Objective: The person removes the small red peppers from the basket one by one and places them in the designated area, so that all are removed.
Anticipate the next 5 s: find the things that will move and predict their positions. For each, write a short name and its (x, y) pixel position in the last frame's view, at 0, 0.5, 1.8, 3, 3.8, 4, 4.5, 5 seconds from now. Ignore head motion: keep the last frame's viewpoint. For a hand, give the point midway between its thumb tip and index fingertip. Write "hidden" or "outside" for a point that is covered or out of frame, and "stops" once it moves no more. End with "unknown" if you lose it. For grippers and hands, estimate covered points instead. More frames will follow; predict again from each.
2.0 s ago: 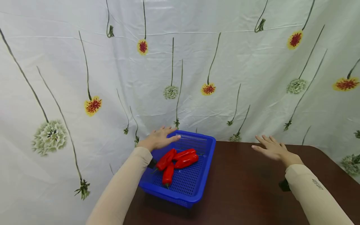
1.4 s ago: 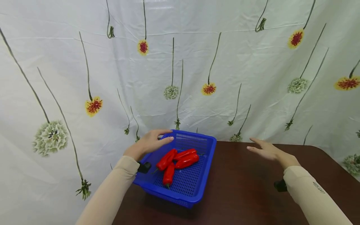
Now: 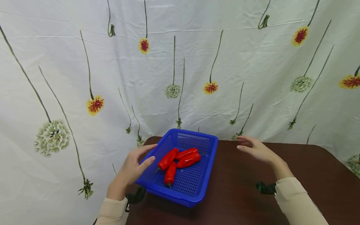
left hand: (149, 152) (148, 156) (143, 164) (138, 168) stops
right hand: (229, 141) (226, 143) (209, 149) (193, 146) (186, 147) (185, 146) stops

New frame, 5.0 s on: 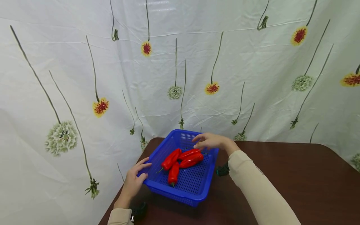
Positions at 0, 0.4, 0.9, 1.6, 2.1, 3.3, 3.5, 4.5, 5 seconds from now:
right hand: (186, 144) (184, 149) (179, 151) (174, 157) (171, 160) (170, 164) (169, 163) (167, 168) (167, 167)

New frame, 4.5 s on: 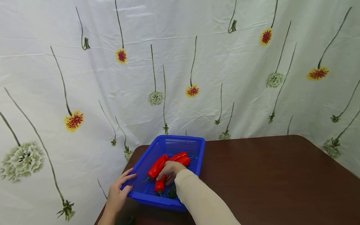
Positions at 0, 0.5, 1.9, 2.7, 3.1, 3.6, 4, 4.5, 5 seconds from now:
small red pepper: (160, 184) (160, 185) (162, 177) (158, 167) (154, 161) (155, 154) (160, 150) (169, 146) (180, 143)
right hand: (152, 176) (152, 176) (154, 170) (148, 160) (146, 155) (148, 148) (154, 144) (163, 140) (174, 138)

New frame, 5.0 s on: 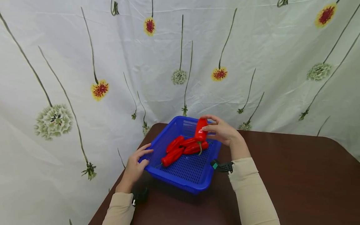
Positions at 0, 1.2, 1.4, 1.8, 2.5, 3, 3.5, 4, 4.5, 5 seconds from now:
small red pepper: (201, 130) (235, 143) (237, 146) (242, 149) (242, 156) (242, 159) stops
right hand: (195, 123) (228, 135) (230, 138) (234, 141) (234, 149) (234, 151) stops

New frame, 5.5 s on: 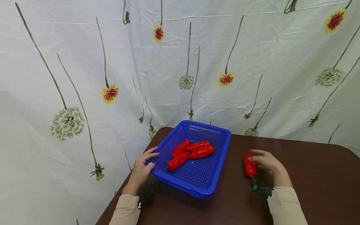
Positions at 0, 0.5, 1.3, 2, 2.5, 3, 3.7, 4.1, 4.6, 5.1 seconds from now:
right hand: (242, 154) (239, 146) (218, 132) (200, 135) (194, 140) (192, 144) (194, 151) (195, 153) stops

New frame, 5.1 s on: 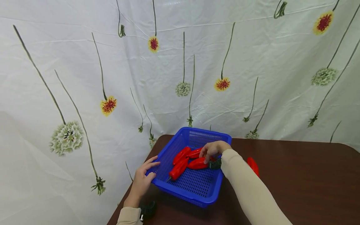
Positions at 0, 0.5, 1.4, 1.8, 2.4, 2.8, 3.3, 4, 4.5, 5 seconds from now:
small red pepper: (200, 163) (199, 161) (199, 150) (201, 142) (215, 137) (225, 137) (242, 140) (256, 150) (262, 157) (264, 163)
right hand: (196, 161) (194, 159) (193, 148) (196, 140) (209, 135) (219, 136) (235, 138) (250, 149) (256, 155) (258, 163)

